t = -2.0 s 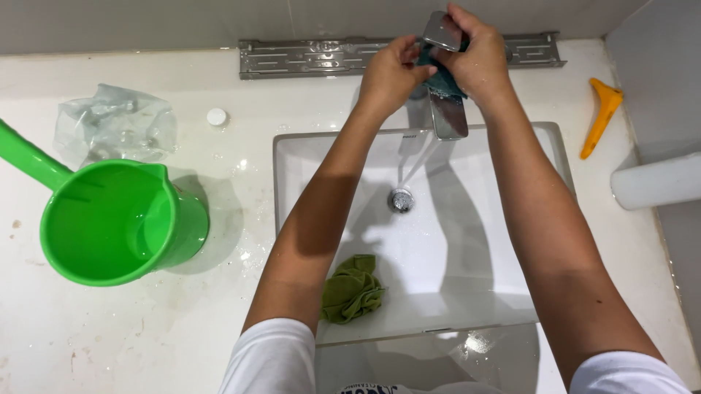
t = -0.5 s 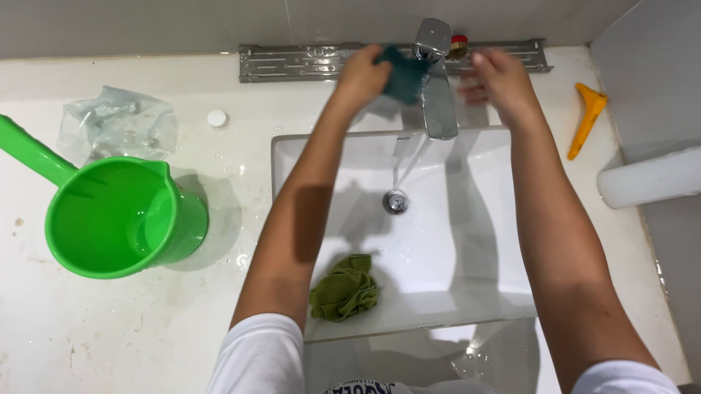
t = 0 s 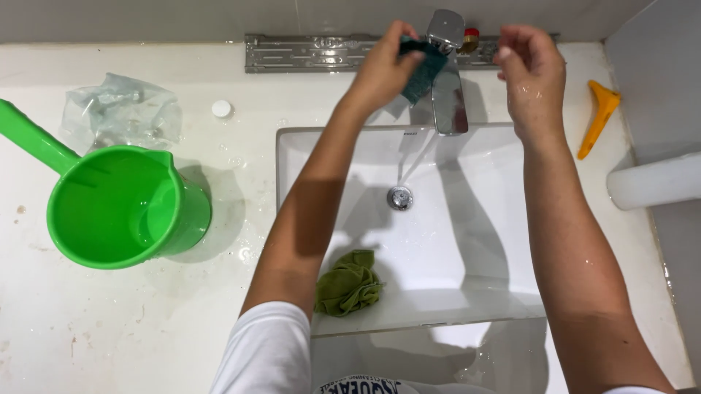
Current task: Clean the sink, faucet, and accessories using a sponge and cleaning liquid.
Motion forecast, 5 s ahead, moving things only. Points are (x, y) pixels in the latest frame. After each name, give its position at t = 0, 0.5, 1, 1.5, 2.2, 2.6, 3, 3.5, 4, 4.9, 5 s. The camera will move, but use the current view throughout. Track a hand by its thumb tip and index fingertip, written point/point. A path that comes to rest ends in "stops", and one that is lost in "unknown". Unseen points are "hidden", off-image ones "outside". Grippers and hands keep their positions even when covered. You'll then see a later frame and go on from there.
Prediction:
dark green scouring pad: (423, 69) (408, 52) (391, 64) (408, 68) (428, 48) (436, 47) (422, 45) (394, 15) (445, 19) (445, 23) (451, 35)
chrome faucet lever handle: (446, 28) (437, 29) (442, 24) (443, 19) (445, 13) (449, 10) (450, 13) (446, 9) (455, 6) (463, 17) (467, 25)
left hand: (415, 52)/(411, 38) (414, 29)/(422, 24) (383, 41)/(375, 37) (407, 52)/(397, 40) (444, 45)/(418, 19) (451, 41)/(442, 1) (439, 30)/(436, 14) (396, 20)/(394, 17) (451, 32)/(432, 7) (454, 48)/(439, 23) (458, 52)/(441, 24)
right hand: (502, 55)/(499, 38) (444, 39)/(437, 14) (459, 39)/(449, 8) (405, 17)/(417, 16) (454, 37)/(460, 31) (449, 36)/(440, 22) (452, 31)/(450, 22) (452, 30)/(444, 3) (455, 23)/(445, 3) (454, 17)/(450, 19) (455, 16)/(450, 19)

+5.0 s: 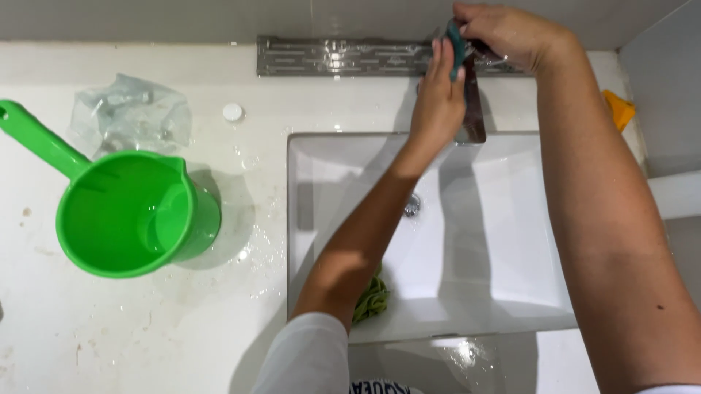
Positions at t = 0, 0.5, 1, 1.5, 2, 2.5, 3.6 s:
dark green scouring pad: (455, 48) (452, 47) (443, 82) (454, 103) (451, 91) (477, 132) (311, 109)
chrome faucet lever handle: (474, 42) (473, 44) (457, 40) (454, 37) (451, 36) (447, 39) (461, 41)
left hand: (462, 66)/(445, 36) (458, 69)/(444, 37) (454, 97)/(433, 73) (454, 124)/(451, 89) (452, 110)/(455, 77) (476, 158)/(485, 144) (377, 117)/(363, 85)
right hand: (461, 30)/(455, 32) (457, 35)/(450, 35) (454, 33)/(449, 40) (443, 47)/(450, 39) (444, 54)/(447, 45) (440, 60)/(439, 31) (430, 149)/(426, 152)

